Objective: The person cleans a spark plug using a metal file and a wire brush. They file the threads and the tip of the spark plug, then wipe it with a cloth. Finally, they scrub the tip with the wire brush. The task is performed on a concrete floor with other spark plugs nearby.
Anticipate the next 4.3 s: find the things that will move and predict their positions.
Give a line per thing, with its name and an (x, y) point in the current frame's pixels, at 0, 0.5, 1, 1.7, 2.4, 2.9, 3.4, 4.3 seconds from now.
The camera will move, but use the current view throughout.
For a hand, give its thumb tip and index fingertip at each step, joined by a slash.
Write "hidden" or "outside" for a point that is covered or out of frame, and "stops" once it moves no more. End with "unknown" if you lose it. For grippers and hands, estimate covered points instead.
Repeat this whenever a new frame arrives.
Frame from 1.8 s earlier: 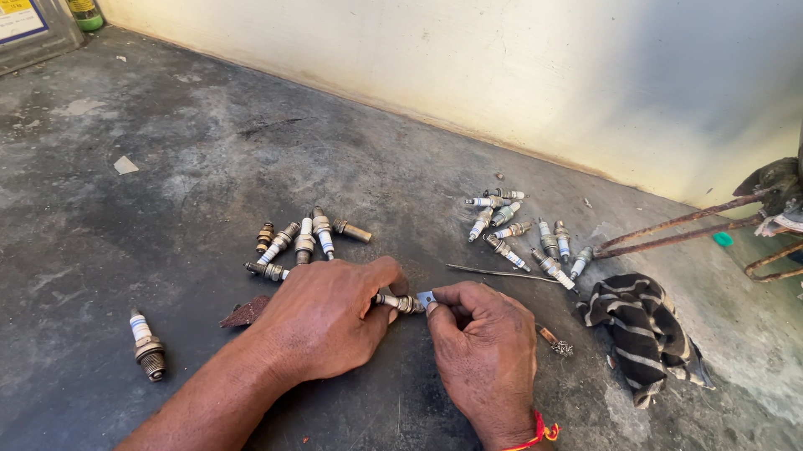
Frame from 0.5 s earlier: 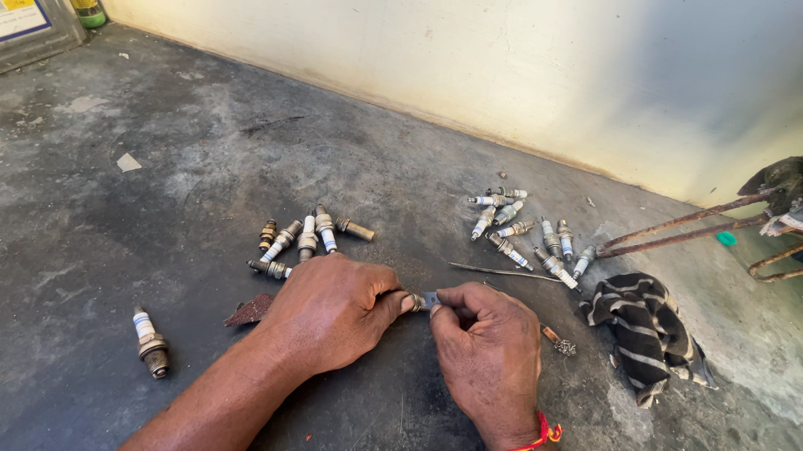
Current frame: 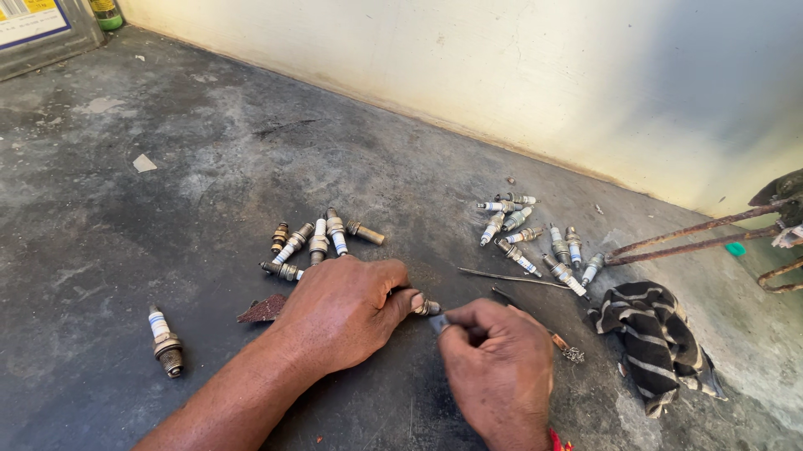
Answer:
flat metal blade (file): (439, 323) (442, 312) (440, 313) (443, 312) (450, 303) stops
left hand: (417, 301)/(395, 300) (418, 303)/(392, 304) (419, 298)/(387, 305) (416, 292)/(398, 293) (419, 312)/(409, 306) (416, 299)/(400, 297) (418, 294)/(389, 308) (414, 323)/(412, 287)
right hand: (449, 319)/(450, 314) (451, 317)/(451, 309) (451, 315)/(450, 310) (448, 313)/(448, 313) (457, 303)/(455, 299) (446, 306)/(449, 303) (452, 305)/(451, 302) (447, 300)/(452, 294)

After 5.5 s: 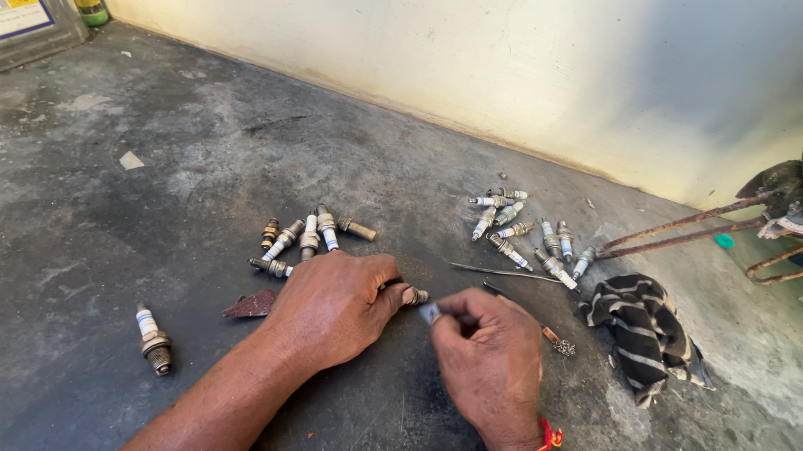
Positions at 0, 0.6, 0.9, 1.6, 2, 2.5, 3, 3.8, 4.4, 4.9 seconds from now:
flat metal blade (file): (430, 313) (432, 307) (434, 308) (434, 309) (436, 300) (441, 301) (439, 300) (436, 310) (486, 301) (527, 293)
left hand: (411, 293)/(387, 295) (412, 293)/(381, 302) (411, 294)/(384, 302) (412, 306)/(402, 290) (415, 302)/(391, 304) (415, 302)/(399, 295) (413, 301)/(397, 290) (409, 294)/(392, 296) (408, 288)/(391, 294) (412, 317)/(404, 290)
right hand: (438, 308)/(440, 302) (441, 307)/(442, 301) (441, 307)/(441, 299) (439, 316)/(438, 310) (443, 299)/(447, 294) (448, 307)/(450, 296) (447, 305)/(447, 295) (439, 309)/(442, 307) (454, 305)/(452, 299) (525, 302)/(534, 277)

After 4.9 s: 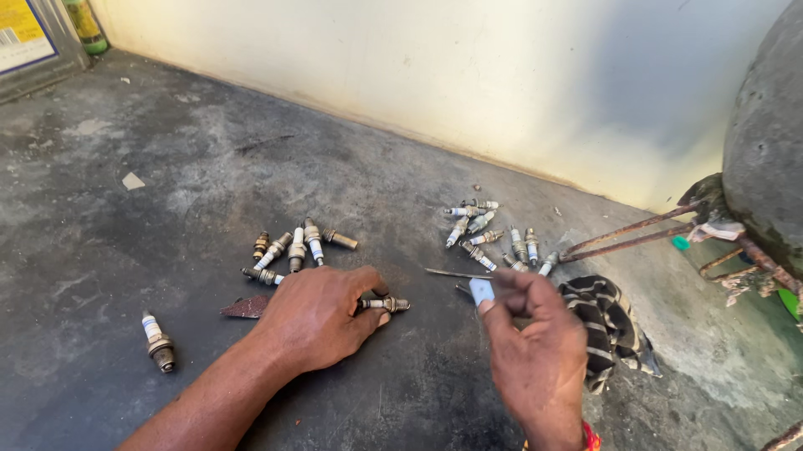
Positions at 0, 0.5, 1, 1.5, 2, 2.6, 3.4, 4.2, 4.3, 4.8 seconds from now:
flat metal blade (file): (482, 293) (471, 362) (489, 355) stops
dark striped cloth: (607, 328) (607, 328) (590, 312) (453, 285) (426, 298) (423, 298) (414, 305) (409, 315) (408, 315) (414, 330)
left hand: (383, 318)/(377, 295) (391, 315)/(391, 297) (388, 300)/(386, 285) (381, 298)/(368, 302) (382, 287)/(362, 320) (380, 281)/(356, 324) (384, 295)/(367, 313) (383, 286)/(361, 317) (382, 291)/(361, 317) (397, 323)/(382, 315)
right hand: (481, 301)/(490, 278) (470, 353)/(472, 342) (597, 323)/(620, 312) (417, 327)/(431, 306) (417, 332)/(410, 312) (408, 330)/(401, 315) (396, 319)/(402, 316) (396, 316)/(401, 299) (396, 316)/(402, 304) (415, 304)/(414, 299)

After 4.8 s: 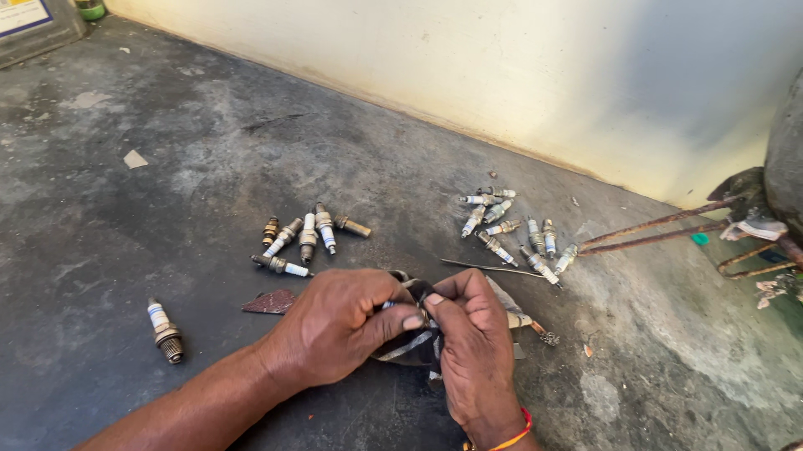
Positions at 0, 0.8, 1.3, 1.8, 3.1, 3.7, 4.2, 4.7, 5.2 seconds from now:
spark plug with white and blue insulator: (406, 309) (402, 296) (406, 304) (406, 291) hidden (407, 282) (410, 284) (385, 282) (402, 287)
dark striped cloth: (433, 323) (428, 300) (423, 323) (429, 307) (430, 317) (622, 252) (507, 282) (455, 289) (442, 309)
left hand: (420, 318)/(403, 308) (402, 271)/(388, 300) (412, 290)/(392, 308) (406, 277)/(404, 280) (414, 280)/(400, 307) (403, 285)/(413, 271) (406, 288)/(419, 273) (403, 274)/(409, 295) (408, 294)/(422, 286)
right hand: (436, 298)/(435, 292) (423, 309)/(426, 294) (428, 302)/(427, 301) (432, 299)/(435, 295) (432, 294)/(432, 288) (603, 280)/(649, 277) (494, 283)/(494, 277) (419, 305)/(421, 292) (434, 289)/(432, 288)

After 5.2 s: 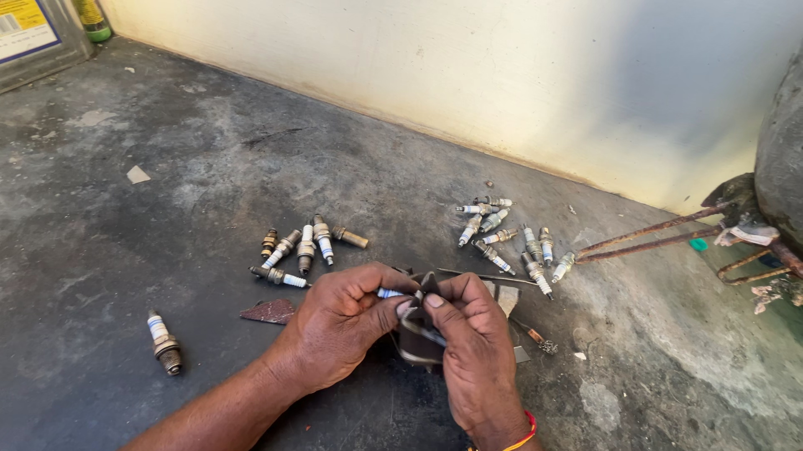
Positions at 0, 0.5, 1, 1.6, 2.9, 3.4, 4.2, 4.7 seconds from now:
spark plug with white and blue insulator: (399, 294) (384, 282) (391, 291) (393, 276) (383, 282) (387, 280) (405, 299) (393, 310)
dark striped cloth: (437, 316) (440, 304) (434, 314) (482, 292) (343, 241) stops
thin wire brush with black handle: (527, 330) (527, 330) (527, 330) (527, 330) (527, 330) (527, 330) (487, 313) (482, 308)
left hand: (405, 301)/(419, 294) (406, 273)/(402, 307) (408, 294)/(411, 310) (389, 276)/(402, 265) (371, 259)/(399, 270) (388, 271)/(410, 275) (418, 313)/(420, 304) (398, 332)/(405, 301)
right hand: (431, 296)/(429, 295) (417, 308)/(428, 304) (438, 302)/(435, 300) (523, 285)/(518, 272) (376, 380)/(374, 367) (516, 319)/(521, 301) (486, 298)/(494, 278) (451, 308)/(471, 288)

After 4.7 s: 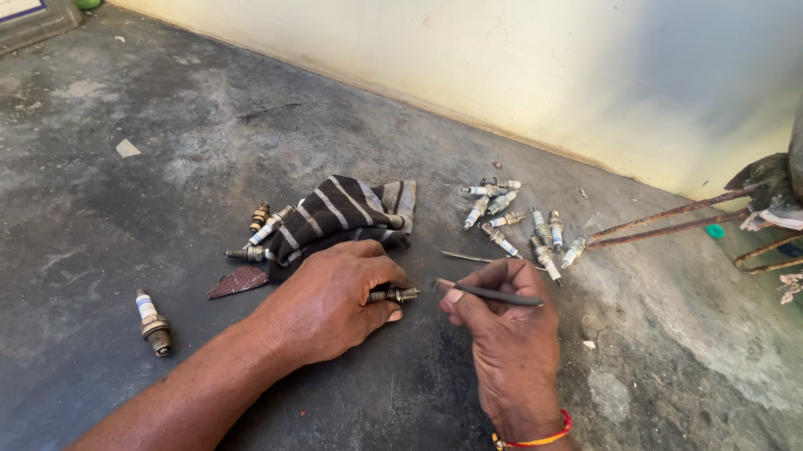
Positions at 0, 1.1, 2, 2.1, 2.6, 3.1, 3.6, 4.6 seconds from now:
thin wire brush with black handle: (489, 293) (439, 312) (455, 316) (446, 318) (458, 318) (459, 331) (465, 323) (449, 335)
left hand: (398, 318)/(406, 286) (397, 306)/(397, 290) (401, 301)/(386, 295) (403, 303)/(387, 295) (401, 291)/(381, 288) (402, 290)/(384, 289) (402, 288)/(383, 287) (403, 284)/(379, 287)
right hand: (455, 294)/(476, 273) (429, 314)/(433, 304) (438, 312)/(441, 306) (434, 313)/(439, 306) (439, 314)/(444, 307) (436, 322)/(437, 317) (440, 315)/(443, 310) (429, 322)/(432, 321)

